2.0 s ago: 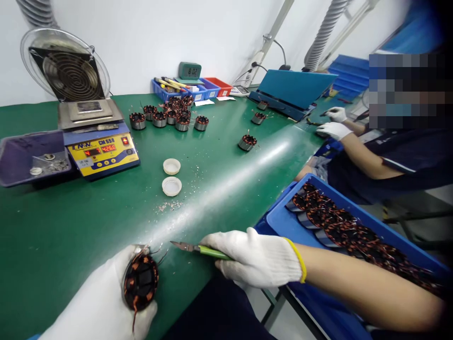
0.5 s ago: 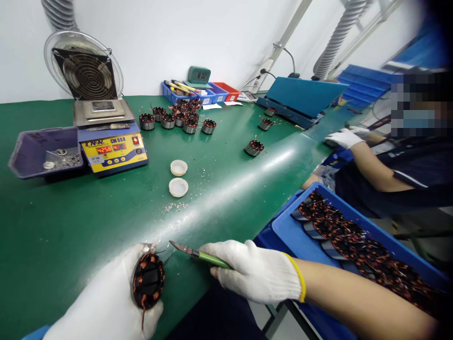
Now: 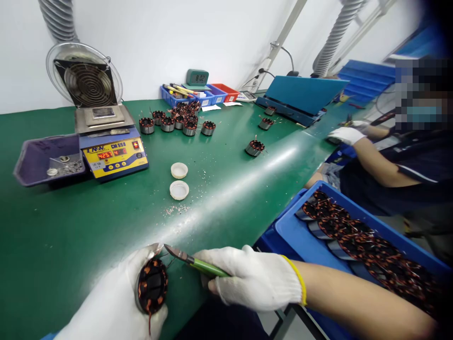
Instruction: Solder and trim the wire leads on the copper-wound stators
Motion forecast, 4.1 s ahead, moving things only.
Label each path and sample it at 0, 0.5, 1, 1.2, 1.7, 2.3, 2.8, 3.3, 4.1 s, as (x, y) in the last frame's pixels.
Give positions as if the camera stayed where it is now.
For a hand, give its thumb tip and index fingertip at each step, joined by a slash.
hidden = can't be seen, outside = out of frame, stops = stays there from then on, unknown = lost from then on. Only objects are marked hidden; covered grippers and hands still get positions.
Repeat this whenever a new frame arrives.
green-handled cutting pliers: (196, 263) (198, 263) (198, 262) (214, 228) (224, 217) stops
copper-wound stator: (152, 285) (153, 286) (153, 286) (143, 274) (151, 258) (176, 230) (193, 187) (171, 137) (96, 84)
left hand: (152, 295)/(161, 249) (162, 293)/(170, 254) (160, 293)/(170, 255) (154, 287)/(152, 249) (124, 268)/(154, 236) (117, 248)/(128, 237) (140, 252)/(141, 236) (144, 255)/(138, 229) (143, 240)/(139, 215)
right hand: (218, 291)/(208, 290) (219, 291)/(216, 291) (213, 284)/(211, 283) (224, 242)/(216, 227) (137, 307)/(154, 231) (175, 248)/(172, 205) (193, 202)/(182, 176) (163, 152)/(165, 132) (86, 81)/(107, 92)

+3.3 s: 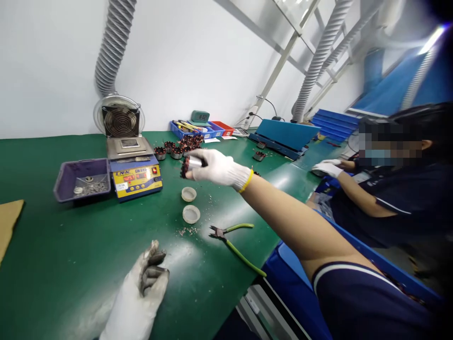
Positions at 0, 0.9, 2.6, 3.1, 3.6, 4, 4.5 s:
copper-wound stator: (191, 166) (134, 123) outside hidden hidden hidden hidden
copper-wound stator: (254, 176) (254, 176) (254, 176) (251, 174) (229, 199) (151, 265) (167, 310)
left hand: (169, 269)/(156, 247) (162, 257)/(155, 234) unknown
right hand: (186, 177)/(185, 161) (128, 121)/(140, 128) outside (252, 197)/(257, 176) (237, 211)/(240, 204) (186, 332)/(173, 252) outside/(156, 276)

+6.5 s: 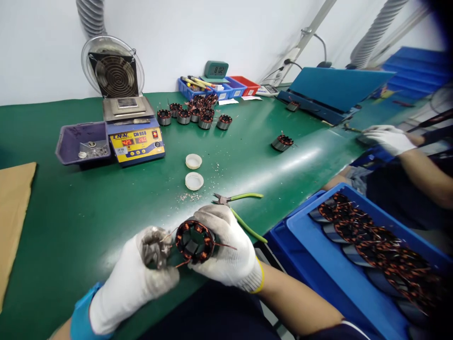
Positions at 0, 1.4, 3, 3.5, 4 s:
copper-wound stator: (195, 241) (218, 160) (129, 81) (136, 70) hidden
left hand: (184, 270)/(169, 246) (170, 239)/(169, 229) (160, 223)/(163, 226) (160, 221)/(163, 222) (161, 222)/(164, 218)
right hand: (190, 258)/(195, 216) (211, 178)/(212, 150) (124, 84)/(125, 87) (120, 70)/(132, 70) unknown

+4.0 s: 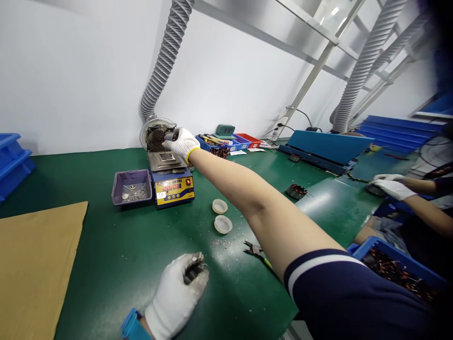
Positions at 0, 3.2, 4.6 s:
copper-wound stator: (296, 192) outside (258, 297)
left hand: (206, 271)/(206, 267) outside/(228, 308) (220, 284)/(204, 320)

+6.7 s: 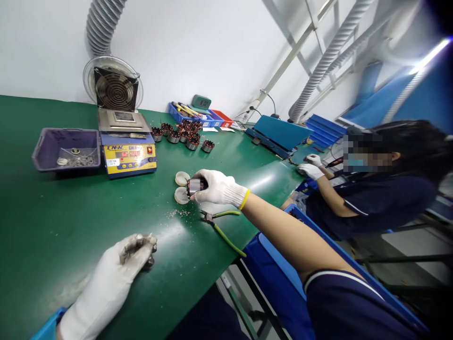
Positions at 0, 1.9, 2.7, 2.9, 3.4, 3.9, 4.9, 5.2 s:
copper-wound stator: (196, 186) hidden (126, 87) (137, 115) (147, 240) (152, 251) (160, 261) (162, 262)
left hand: (158, 238)/(156, 247) (145, 233)/(145, 215) (145, 232)/(144, 214) (146, 230)/(136, 206) (161, 254)/(143, 224) (162, 258)/(152, 229) (168, 269)/(158, 242) (173, 274)/(162, 250)

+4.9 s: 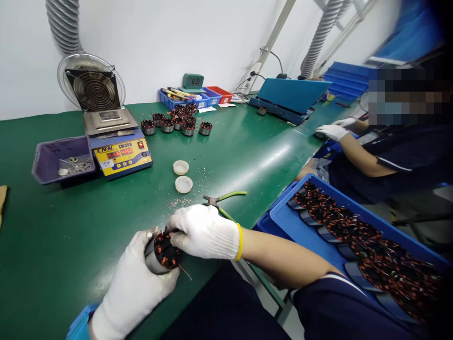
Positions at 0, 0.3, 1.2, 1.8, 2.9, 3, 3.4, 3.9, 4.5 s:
copper-wound stator: (163, 252) (165, 253) (165, 256) (165, 256) (163, 258) (165, 258) (170, 271) (173, 264) (174, 269)
left hand: (172, 258)/(161, 235) (176, 262)/(164, 242) (177, 262)/(163, 247) (177, 263)/(164, 247) (176, 268)/(165, 247) (178, 268)/(167, 251) (181, 288)/(177, 257) (182, 276)/(181, 254) (180, 287)/(178, 261)
right hand: (172, 236)/(173, 233) (170, 237)/(177, 233) (171, 236)/(177, 232) (170, 243)/(174, 239) (176, 240)/(167, 240) (178, 240)/(168, 241) (181, 248)/(173, 250) (179, 247)/(181, 243) (181, 248)/(175, 246)

